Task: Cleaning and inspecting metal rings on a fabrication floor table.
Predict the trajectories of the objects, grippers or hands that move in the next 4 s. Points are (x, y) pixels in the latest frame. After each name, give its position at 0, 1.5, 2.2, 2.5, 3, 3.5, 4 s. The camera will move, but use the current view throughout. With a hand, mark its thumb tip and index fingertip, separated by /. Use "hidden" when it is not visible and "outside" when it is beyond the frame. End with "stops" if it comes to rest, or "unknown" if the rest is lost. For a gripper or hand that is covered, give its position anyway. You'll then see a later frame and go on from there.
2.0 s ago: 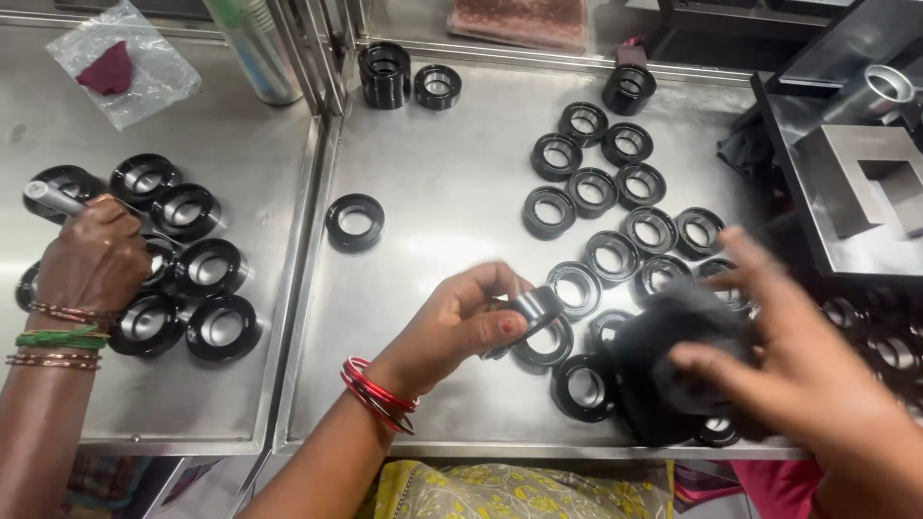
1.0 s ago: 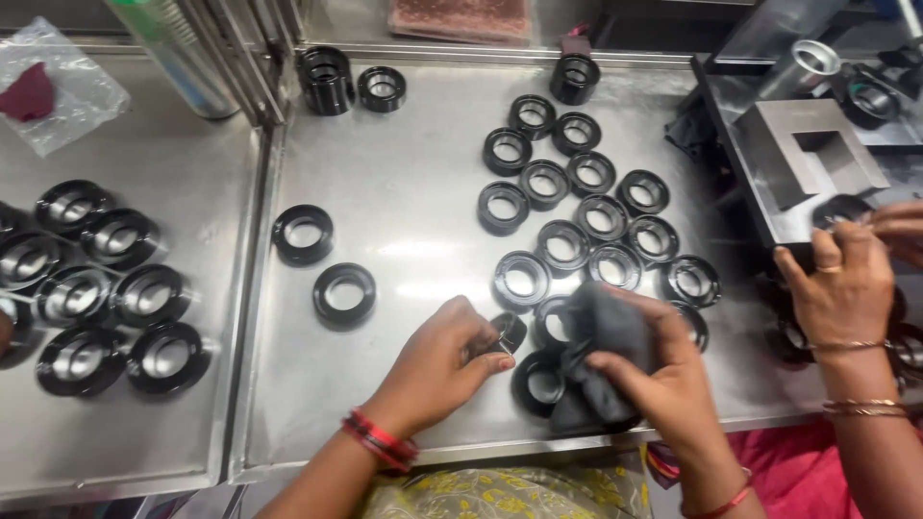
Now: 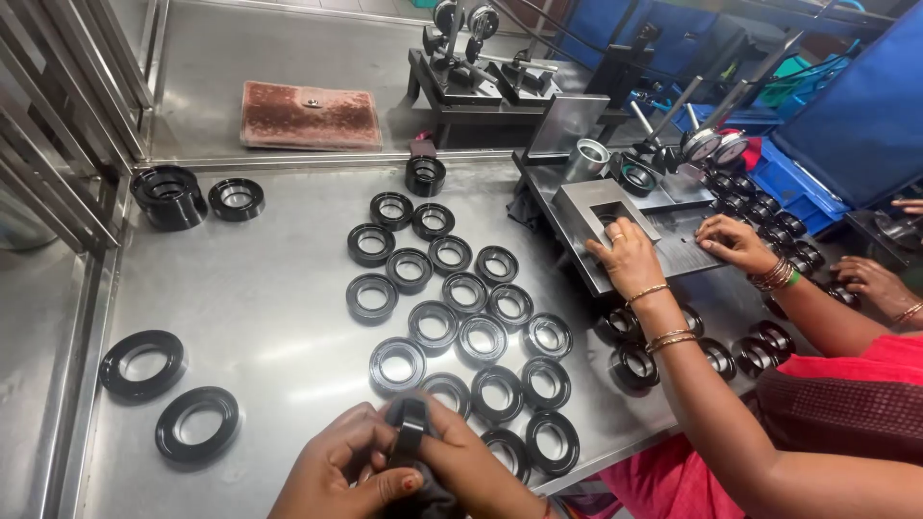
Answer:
dark grey cloth: (418, 469) (406, 424) (515, 393) (484, 383) (483, 387) (485, 379) (476, 388)
black metal ring: (410, 432) (398, 400) (363, 404) (375, 397) (396, 384) (410, 381) (425, 375)
left hand: (414, 481)/(399, 468) (453, 414)/(423, 381) (343, 387)/(355, 370) unknown
right hand: (603, 250)/(588, 243) (532, 399)/(527, 358) (500, 395)/(514, 290) (468, 421)/(458, 354) (469, 415)/(461, 364) (482, 411)/(464, 374) (513, 391)/(492, 367)

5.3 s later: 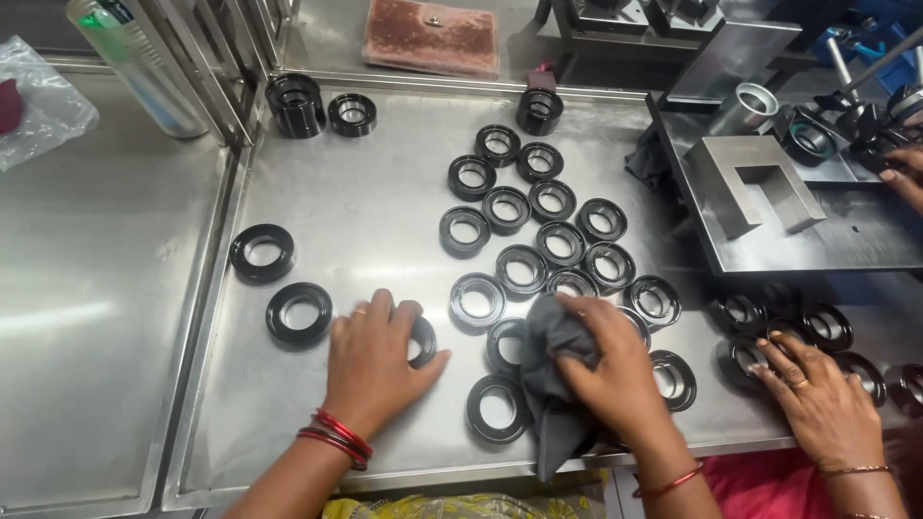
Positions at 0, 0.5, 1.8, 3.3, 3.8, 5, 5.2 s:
dark grey cloth: (560, 378) (552, 380) (539, 424) (509, 442) (520, 454) (528, 453) (537, 437)
black metal ring: (410, 340) (344, 307) stops
black metal ring: (477, 301) (485, 329) (501, 347) (381, 364) stops
black metal ring: (463, 231) (463, 231) (463, 231) (498, 380) (509, 391) (506, 381) (514, 370)
left hand: (446, 354)/(420, 324) (483, 353)/(472, 339) (480, 350)/(511, 306) (503, 421)/(495, 392) (510, 437)/(489, 408) (499, 444)/(485, 416) (482, 413)/(496, 391)
right hand: (775, 392)/(760, 355) (772, 309)/(766, 287) (543, 415)/(538, 371) (506, 385)/(475, 337) (515, 397)/(485, 337) (513, 388)/(484, 366) (541, 408)/(522, 375)

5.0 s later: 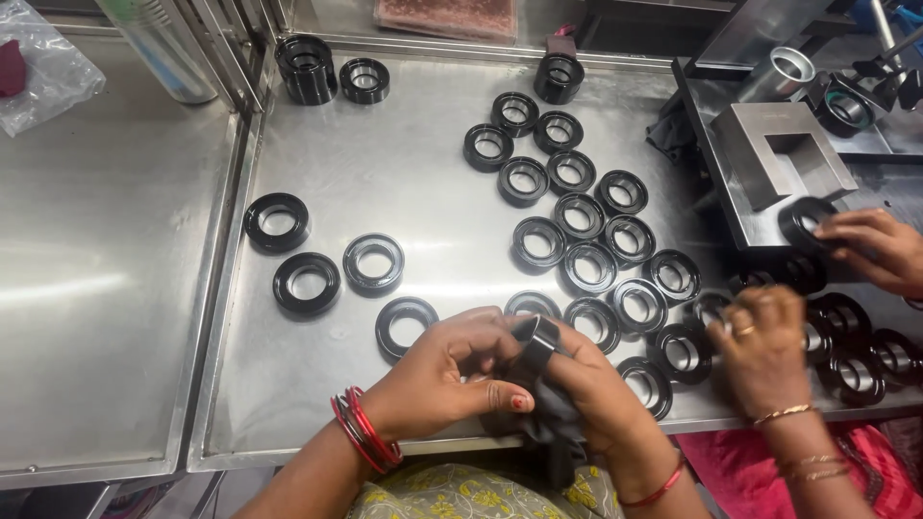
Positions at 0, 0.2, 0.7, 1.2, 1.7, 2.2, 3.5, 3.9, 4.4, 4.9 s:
dark grey cloth: (552, 418) (560, 404) (560, 404) (538, 362) (551, 398) (584, 346) (492, 326) (516, 429) (503, 326) (560, 415)
black metal ring: (534, 346) (542, 335) (498, 330) (498, 349) (507, 325) (481, 304) (301, 362) stops
black metal ring: (538, 244) (538, 244) (538, 244) (538, 244) (538, 244) (538, 244) (475, 355) (498, 364) (487, 366) (527, 335)
left hand: (528, 407)/(513, 380) (513, 375)/(524, 354) (464, 300)/(513, 270) (461, 299)/(534, 304) (507, 347)/(524, 308) (513, 302)/(487, 276) (503, 406)/(488, 377) (506, 403)/(497, 372) (505, 408)/(496, 375) (483, 355)/(508, 328)
right hand: (537, 355)/(508, 333) (565, 375)/(546, 343) (571, 386)/(558, 339) (776, 351)/(760, 332) (723, 378)/(674, 347) (641, 324)/(643, 279) (483, 363)/(458, 338) (509, 367)/(483, 307) (514, 367)/(477, 315) (559, 384)/(551, 342)

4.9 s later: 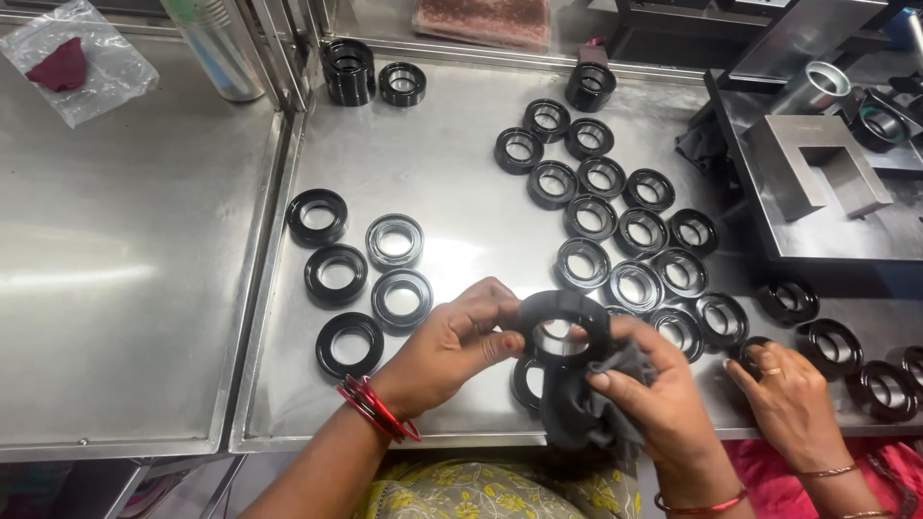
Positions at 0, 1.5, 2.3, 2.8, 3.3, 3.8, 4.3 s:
dark grey cloth: (591, 407) (564, 430) (593, 412) (580, 387) (546, 423) (633, 315) (578, 357)
black metal ring: (562, 326) (406, 364) stops
black metal ring: (538, 383) (552, 372) (566, 343) (515, 345) (529, 333) (461, 316) (492, 320)
left hand: (521, 343)/(543, 319) (554, 424)/(535, 398) (519, 357)/(544, 329) (503, 321)/(527, 286) (570, 356)/(518, 304) (432, 305)/(499, 276) (516, 356)/(472, 341)
right hand: (591, 376)/(582, 336) (555, 378)/(523, 325) (598, 398)/(590, 356) (580, 385)/(574, 333) (506, 340)/(511, 263) (650, 274)/(712, 225) (598, 368)/(594, 312)

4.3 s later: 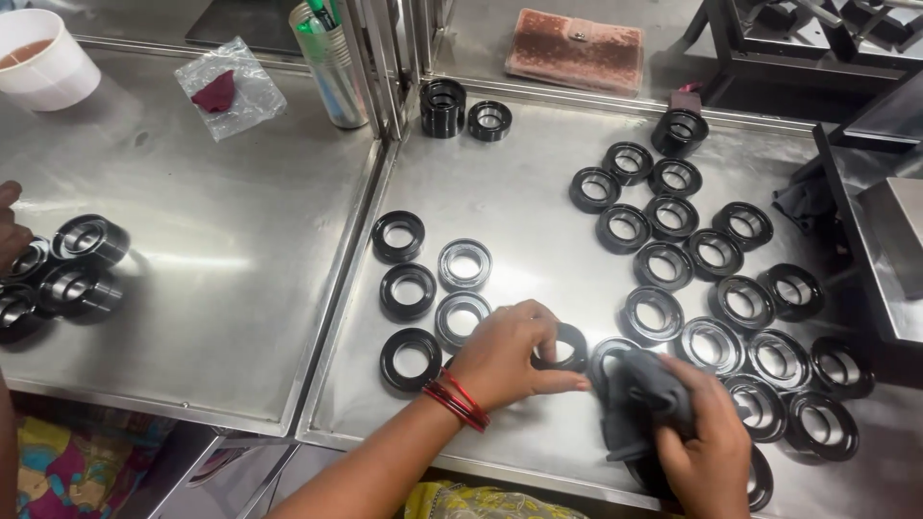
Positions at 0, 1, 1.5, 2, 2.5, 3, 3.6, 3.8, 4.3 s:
dark grey cloth: (645, 404) (667, 469) (656, 468) (669, 464) (643, 486) (616, 473) (834, 410) (749, 418) (699, 429)
black metal ring: (560, 350) (513, 290) stops
black metal ring: (616, 365) (655, 411) (642, 403) (667, 375) (630, 378) (626, 395) (599, 376) (589, 365) (508, 344)
left hand: (580, 390)/(537, 367) (647, 467)/(622, 433) (639, 460)/(611, 424) (621, 370)/(651, 343) (650, 391)/(654, 344) (670, 427)/(620, 362) (607, 370)/(637, 357) (616, 394)/(618, 356) (590, 343)/(621, 318)
right hand: (665, 419)/(667, 359) (653, 421)/(633, 368) (644, 408)/(621, 361) (679, 443)/(687, 398) (669, 429)/(650, 378) (598, 372)/(598, 310) (834, 375)/(921, 287) (736, 417)/(796, 310) (648, 430)/(641, 375)

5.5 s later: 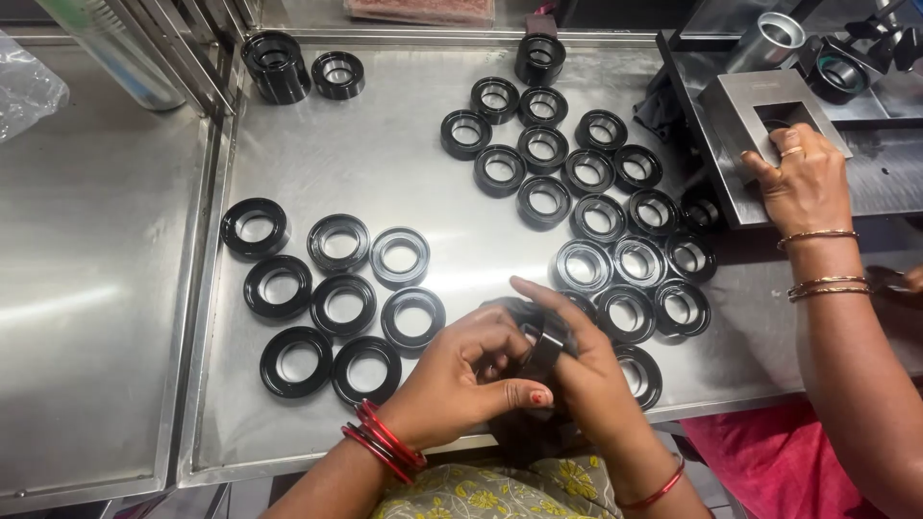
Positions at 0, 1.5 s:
dark grey cloth: (534, 411) (579, 385)
black metal ring: (544, 350) (479, 351)
left hand: (547, 402)/(525, 374) (453, 366)/(519, 326)
right hand: (536, 353)/(515, 290) (636, 340)/(614, 328)

